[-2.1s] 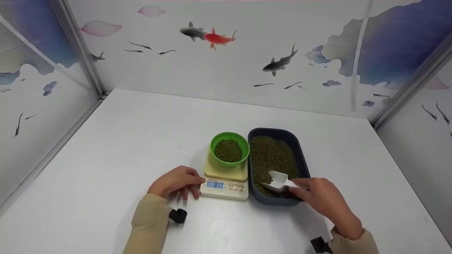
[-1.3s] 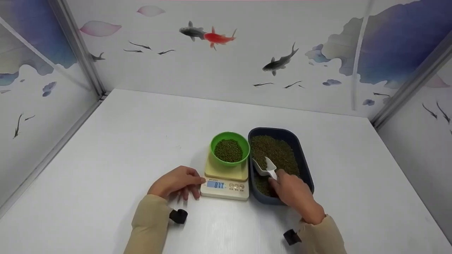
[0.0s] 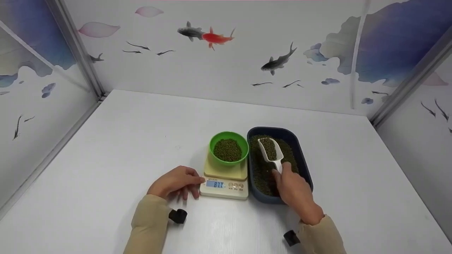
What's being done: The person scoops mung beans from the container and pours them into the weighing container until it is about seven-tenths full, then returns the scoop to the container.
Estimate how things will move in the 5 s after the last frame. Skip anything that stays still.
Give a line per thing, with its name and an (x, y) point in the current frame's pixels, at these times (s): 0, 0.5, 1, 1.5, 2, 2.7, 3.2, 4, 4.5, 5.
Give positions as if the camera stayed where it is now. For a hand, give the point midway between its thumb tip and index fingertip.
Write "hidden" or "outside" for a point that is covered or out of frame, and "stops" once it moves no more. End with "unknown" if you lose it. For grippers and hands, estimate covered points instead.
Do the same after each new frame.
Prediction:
white plastic scoop: (272, 152) (272, 148) (274, 143) (264, 142) (247, 140) (239, 145) (238, 145) (238, 149) (237, 150) (241, 148)
right hand: (281, 173) (281, 169) (284, 161) (275, 158) (260, 153) (254, 154) (251, 154) (251, 154) (249, 155) (254, 154)

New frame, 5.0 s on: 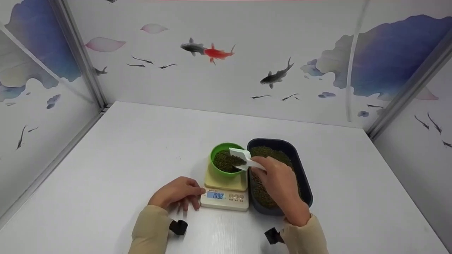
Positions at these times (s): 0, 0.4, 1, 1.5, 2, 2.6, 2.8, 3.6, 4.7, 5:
white plastic scoop: (242, 159) (245, 154) (251, 151) (269, 151) (277, 162) (294, 179) (295, 181) (282, 181) (267, 172) (264, 170)
right hand: (254, 165) (258, 163) (264, 159) (283, 162) (292, 168) (308, 176) (308, 178) (295, 188) (276, 185) (272, 180)

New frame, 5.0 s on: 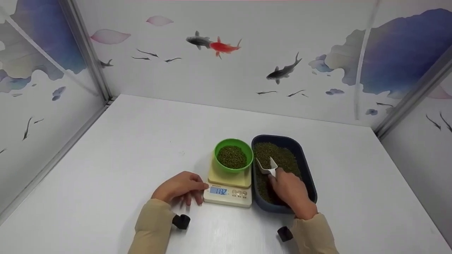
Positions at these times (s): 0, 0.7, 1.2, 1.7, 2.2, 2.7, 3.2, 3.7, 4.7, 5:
white plastic scoop: (268, 167) (269, 166) (272, 164) (274, 161) (279, 159) (282, 153) (290, 158) (293, 156) (276, 156) (271, 150)
right hand: (276, 177) (277, 175) (280, 174) (283, 174) (286, 173) (289, 168) (297, 173) (299, 173) (286, 169) (282, 162)

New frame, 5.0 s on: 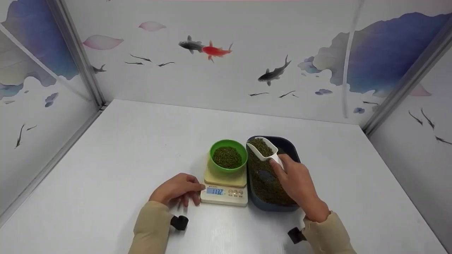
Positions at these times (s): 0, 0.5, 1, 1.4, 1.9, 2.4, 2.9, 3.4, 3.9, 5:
white plastic scoop: (264, 150) (255, 149) (253, 150) (253, 151) (253, 155) (246, 158) (237, 156) (232, 151) (242, 150) (273, 163)
right hand: (275, 161) (266, 158) (264, 158) (265, 159) (266, 163) (260, 167) (251, 164) (245, 160) (254, 156) (287, 172)

